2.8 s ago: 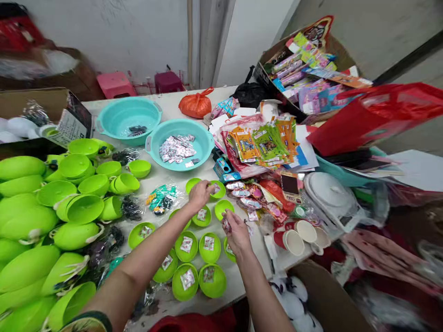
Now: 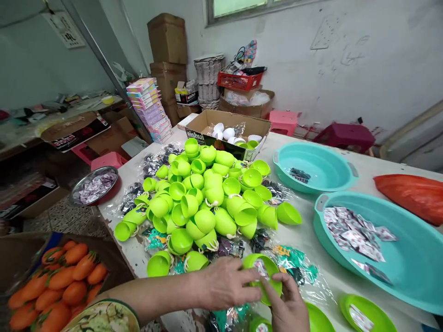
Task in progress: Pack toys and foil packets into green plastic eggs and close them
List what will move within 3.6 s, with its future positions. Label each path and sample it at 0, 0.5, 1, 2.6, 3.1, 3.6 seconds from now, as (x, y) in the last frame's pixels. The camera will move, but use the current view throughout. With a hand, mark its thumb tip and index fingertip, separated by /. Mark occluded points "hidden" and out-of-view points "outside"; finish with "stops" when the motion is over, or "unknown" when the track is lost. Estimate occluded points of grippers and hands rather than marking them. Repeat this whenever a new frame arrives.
bagged teal and orange toy: (294, 263) (294, 263) (294, 263) (294, 263) (294, 263) (305, 267)
green egg bottom half: (262, 278) outside hidden outside stops
green egg bottom half: hidden hidden (250, 262) outside outside outside
silver foil packet: (261, 268) outside hidden outside stops
right hand: (263, 279)/(273, 282) outside unknown

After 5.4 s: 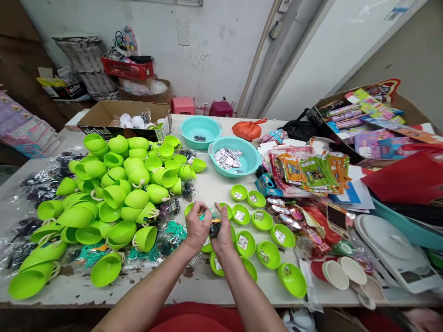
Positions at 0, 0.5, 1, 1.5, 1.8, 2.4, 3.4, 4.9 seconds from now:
bagged teal and orange toy: (213, 222) (206, 260) (240, 308) (254, 277) (265, 280) (254, 265) (219, 265) hidden
clear bag of dark toy parts: (199, 138) (199, 138) (199, 138) (199, 138) (199, 138) (199, 138) (199, 138) (208, 123)
green egg bottom half: (248, 270) (248, 270) (248, 270) (282, 288) (306, 296) (293, 281) (243, 300) hidden
left hand: (207, 208)/(207, 210) (216, 258)/(217, 261) (250, 299)/(253, 303) (260, 271)/(259, 266) (275, 281)/(274, 278) (260, 266)/(264, 266) (235, 265)/(227, 272) (207, 135)/(204, 125)

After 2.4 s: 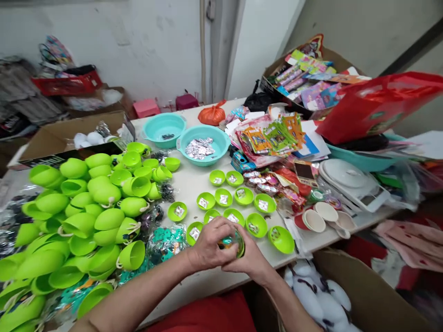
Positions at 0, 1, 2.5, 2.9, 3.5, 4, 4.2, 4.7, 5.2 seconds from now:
teal plastic basin: (165, 129) (165, 129) (165, 129) (165, 129) (165, 129) (157, 122) (138, 99) (141, 92) (208, 109)
teal basin of foil packets: (204, 145) (204, 145) (204, 145) (204, 145) (204, 145) (204, 145) (197, 128) (165, 131) (158, 128)
bagged teal and orange toy: (230, 241) (188, 256) hidden hidden (216, 166) (211, 147) (201, 129) (162, 139) (184, 146)
clear bag of dark toy parts: (167, 136) (167, 136) (166, 121) (153, 133) (111, 168) stops
green egg bottom half: (237, 245) (131, 302) hidden hidden (195, 143) (195, 134) (190, 126) (160, 140) (180, 136)
left hand: (233, 239)/(236, 238) (201, 250)/(195, 259) (169, 131)/(165, 123) unknown
right hand: (221, 261)/(223, 223) (182, 287)/(177, 243) unknown

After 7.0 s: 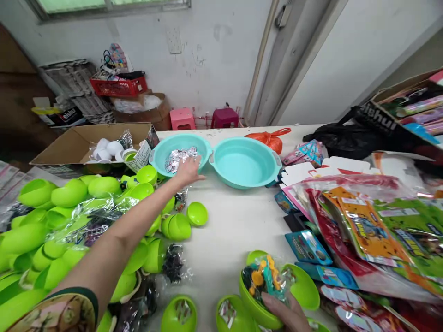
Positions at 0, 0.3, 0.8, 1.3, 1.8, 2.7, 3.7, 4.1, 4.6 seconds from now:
bagged teal and orange toy: (267, 278) (237, 272) outside outside outside outside hidden hidden hidden
green egg bottom half: (262, 302) (231, 294) (240, 317) outside outside hidden hidden hidden hidden
green egg top half: (197, 214) (197, 214) (197, 214) (197, 214) (206, 223) outside outside outside hidden
left hand: (205, 179)/(205, 164) (187, 194)/(188, 178) outside outside (208, 228)/(208, 228) unknown
right hand: (261, 292)/(254, 268) (230, 287)/(233, 263) outside/(210, 331) outside outside/(257, 319) unknown

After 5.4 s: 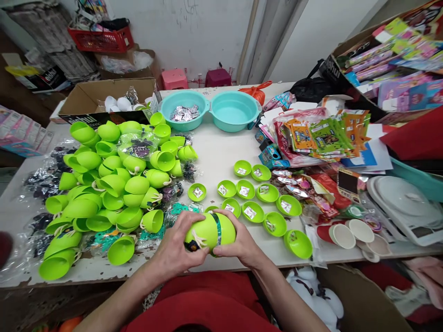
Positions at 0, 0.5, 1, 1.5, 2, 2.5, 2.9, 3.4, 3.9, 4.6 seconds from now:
green egg bottom half: (225, 229) (227, 233) (222, 233) (229, 244) (231, 247) (237, 247) (231, 241) (226, 239) (226, 238) (234, 234)
green egg top half: (203, 231) (201, 233) (202, 232) (205, 244) (208, 243) (216, 244) (209, 239) (207, 238) (207, 237) (214, 234)
left hand: (203, 248)/(205, 221) (204, 236)/(201, 214) (206, 238)/(204, 216) (210, 240)/(206, 221) (214, 232)/(211, 223) (212, 259)/(222, 231) (210, 243)/(211, 219) (209, 224)/(207, 222) (211, 219)/(206, 224) (215, 213)/(214, 227)
right hand: (213, 254)/(214, 214) (212, 260)/(214, 212) (212, 249)/(213, 213) (216, 265)/(216, 221) (220, 252)/(217, 223) (228, 251)/(220, 220) (218, 254)/(216, 218) (215, 260)/(215, 218) (214, 254)/(216, 220) (222, 252)/(222, 218)

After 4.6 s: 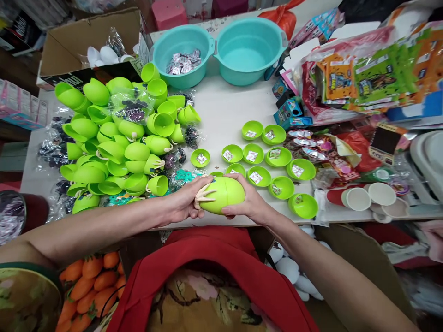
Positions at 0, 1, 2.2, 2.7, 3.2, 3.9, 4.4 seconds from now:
green egg bottom half: (235, 195) (232, 197) (285, 84) (268, 97) (262, 105) (262, 105) (255, 107)
green egg top half: (213, 195) (211, 197) (270, 85) (257, 95) (252, 102) (252, 102) (246, 104)
small bagged black toy: (187, 94) (187, 94) (187, 94) (188, 95) (189, 96) (197, 89) (203, 100)
left hand: (216, 175)/(215, 189) (210, 176)/(213, 189) (196, 119)/(194, 115) (202, 95)/(196, 92) (193, 107)/(190, 94) (193, 85)/(194, 84) (234, 101)/(234, 97)
right hand: (221, 211)/(224, 180) (216, 215)/(226, 182) (269, 91)/(294, 87) (267, 102)/(276, 96) (290, 105)/(295, 99) (271, 109)/(277, 99) (247, 119)/(258, 106)

